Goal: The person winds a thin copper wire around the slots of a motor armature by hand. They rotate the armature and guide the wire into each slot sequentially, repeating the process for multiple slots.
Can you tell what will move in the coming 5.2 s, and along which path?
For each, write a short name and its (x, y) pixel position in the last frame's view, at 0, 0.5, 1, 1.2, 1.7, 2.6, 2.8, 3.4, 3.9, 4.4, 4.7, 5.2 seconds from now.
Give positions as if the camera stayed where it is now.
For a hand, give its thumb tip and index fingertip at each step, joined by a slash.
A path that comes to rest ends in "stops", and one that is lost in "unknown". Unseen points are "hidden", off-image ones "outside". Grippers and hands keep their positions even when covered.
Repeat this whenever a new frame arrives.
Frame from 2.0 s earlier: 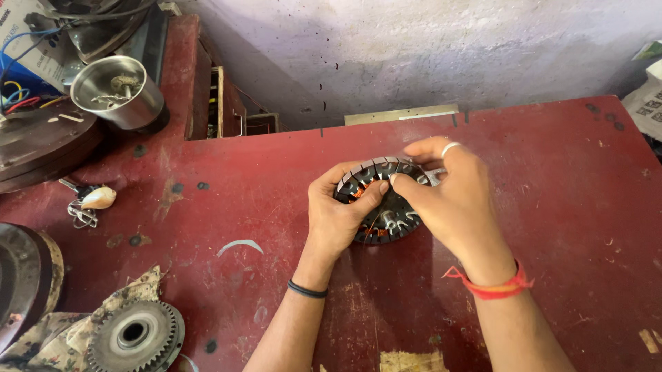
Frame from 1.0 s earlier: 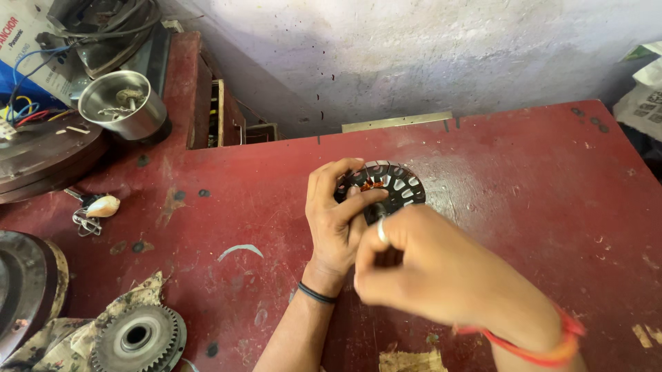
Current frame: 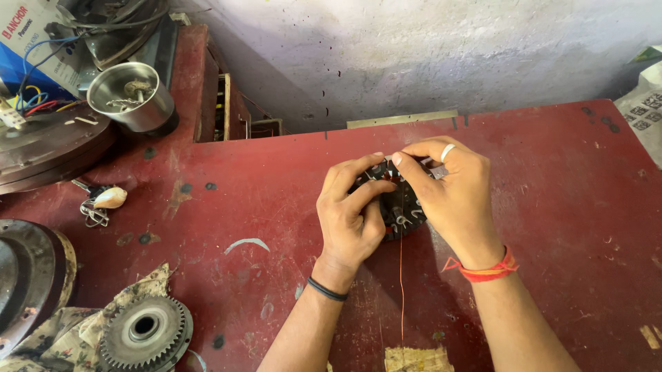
round slotted motor armature: (391, 198) (411, 209) (413, 211) (414, 212) (413, 210) (412, 207) (412, 206) (410, 208) (405, 207) (408, 208) (403, 202) (402, 200)
thin copper wire: (401, 253) (420, 269) (410, 280) (413, 277) (415, 271) (415, 271) (416, 272) (408, 273) (401, 274) (398, 273) (400, 271) (403, 265)
left hand: (371, 199)/(390, 185) (427, 210)/(412, 189) (422, 213)/(415, 208) (430, 211)/(422, 203) (430, 204)/(419, 199) (429, 208)/(418, 203) (430, 214)/(416, 206) (416, 208)/(409, 207) (400, 206)/(393, 209) (389, 209)/(383, 212) (388, 205)/(381, 209) (367, 181)/(351, 160)
right hand: (400, 156)/(404, 151) (429, 163)/(428, 165) (441, 166)/(435, 169) (444, 168)/(437, 170) (448, 165)/(441, 169) (437, 162)/(432, 171) (432, 159)/(429, 168) (435, 163)/(425, 170) (432, 165)/(421, 177) (432, 177)/(421, 167) (430, 186)/(423, 163) (424, 191)/(412, 160)

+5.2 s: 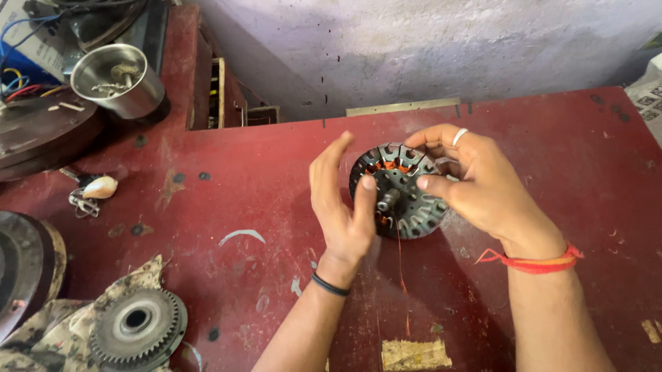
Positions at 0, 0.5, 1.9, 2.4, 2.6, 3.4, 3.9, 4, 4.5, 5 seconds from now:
thin copper wire: (400, 258) (401, 260) (365, 228) (414, 153) (413, 153) (383, 313) (375, 310) (368, 305) (369, 319) (363, 228)
left hand: (363, 173)/(346, 151) (363, 175)/(376, 157) (353, 171)/(375, 159) (355, 170)/(377, 158) (355, 170)/(376, 158) (359, 169)/(380, 160) (354, 171)/(377, 155) (353, 169)/(376, 151) (356, 176)/(377, 157) (352, 172)/(383, 181)
right hand: (423, 183)/(410, 151) (415, 198)/(429, 209) outside/(338, 362) (428, 159)/(426, 148) (414, 166)/(415, 152) (412, 169)/(419, 150) (407, 167)/(414, 153) (413, 165)/(421, 155) (349, 271)/(363, 253) outside/(312, 366)

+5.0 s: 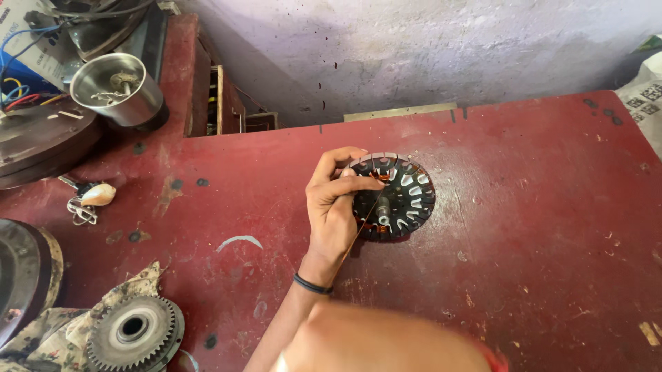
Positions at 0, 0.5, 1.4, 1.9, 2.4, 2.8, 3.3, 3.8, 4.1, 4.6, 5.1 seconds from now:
thin copper wire: (360, 229) (364, 206) (395, 246) (395, 247) (394, 249) (404, 253) (402, 252) (403, 250) (397, 252) (402, 253) (409, 252)
left hand: (349, 174)/(380, 182) (347, 184)/(373, 177) (384, 177)/(376, 175) (379, 182)/(382, 157) (380, 181)/(375, 154) (386, 177)/(376, 148) (384, 178)/(369, 153) (382, 175)/(375, 157) (375, 171)/(372, 156) (369, 179)/(369, 154) (364, 181)/(373, 160)
right hand: outside/(310, 368) outside (398, 162)/(388, 135) (396, 174)/(396, 142) (387, 176)/(391, 139) (392, 172)/(394, 141) (397, 162)/(386, 161) (397, 177)/(387, 176) (404, 166)/(390, 172) (418, 148)/(398, 163) (410, 158)/(411, 149)

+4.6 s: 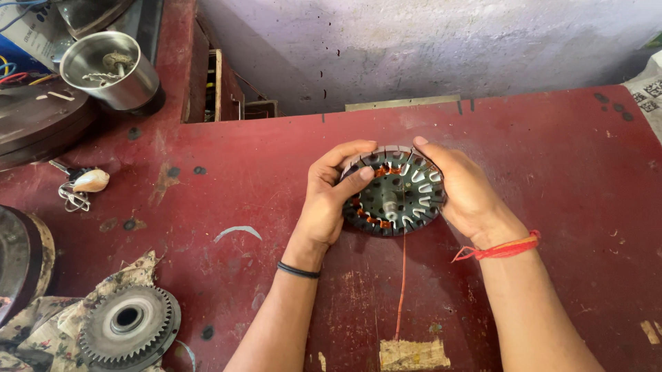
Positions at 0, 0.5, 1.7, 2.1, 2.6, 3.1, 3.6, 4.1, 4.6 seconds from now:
thin copper wire: (403, 248) (412, 247) (423, 254) (442, 265) (373, 214) (360, 237) (352, 246) (371, 252) (417, 297)
left hand: (372, 171)/(373, 146) (367, 174)/(377, 152) (370, 173)/(385, 162) (369, 171)/(387, 167) (379, 170)/(390, 155) (378, 169)/(385, 149) (386, 172)/(391, 151) (369, 177)/(376, 153) (362, 178)/(375, 158)
right hand: (422, 141)/(402, 156) (416, 151)/(417, 141) (411, 194)/(417, 182) (424, 230)/(420, 226) (339, 316)/(343, 317) (299, 364)/(312, 359) outside (389, 194)/(413, 205) (385, 222)/(390, 227)

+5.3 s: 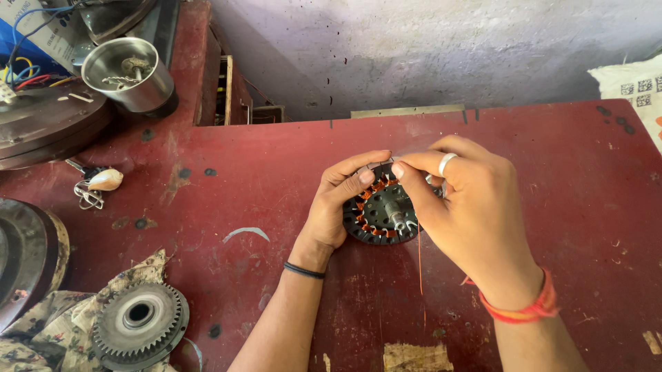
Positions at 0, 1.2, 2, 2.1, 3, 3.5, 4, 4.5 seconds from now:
thin copper wire: (419, 244) (410, 249) (443, 260) (449, 265) (368, 225) (370, 254) stops
left hand: (370, 173)/(386, 156) (358, 165)/(383, 155) (373, 165)/(395, 168) (374, 164)/(397, 168) (376, 167)/(393, 157) (375, 166)/(390, 160) (376, 164)/(387, 159) (376, 163)/(384, 161)
right hand: (400, 168)/(402, 160) (401, 183)/(405, 161) (404, 205)/(410, 205) (406, 207)/(408, 204) (270, 343)/(303, 339) (414, 171)/(409, 153) (412, 175)/(404, 168) (410, 179)/(402, 165)

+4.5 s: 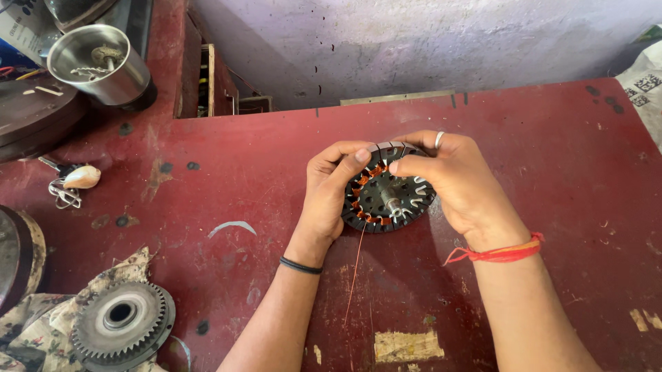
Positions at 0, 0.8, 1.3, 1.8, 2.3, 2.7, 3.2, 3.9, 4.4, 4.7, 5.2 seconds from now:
thin copper wire: (359, 250) (371, 240) (352, 238) (330, 236) (395, 270) (405, 243) (409, 243) (400, 245) (412, 268) (421, 245) (413, 255)
left hand: (364, 153)/(372, 150) (359, 156)/(374, 136) (362, 156)/(381, 142) (356, 159)/(373, 144) (360, 155)/(381, 141) (356, 156)/(370, 126) (357, 160)/(377, 145) (356, 156)/(375, 137) (355, 157)/(379, 143) (353, 158)/(376, 130) (355, 164)/(383, 158)
right hand: (398, 168)/(390, 153) (394, 195)/(390, 190) (360, 232)/(357, 225) (266, 298)/(267, 316) (383, 204)/(387, 182) (407, 150)/(407, 142) (412, 149)/(408, 142) (401, 163)/(407, 158) (377, 185)/(390, 169) (387, 166)/(398, 159) (380, 164)/(401, 157)

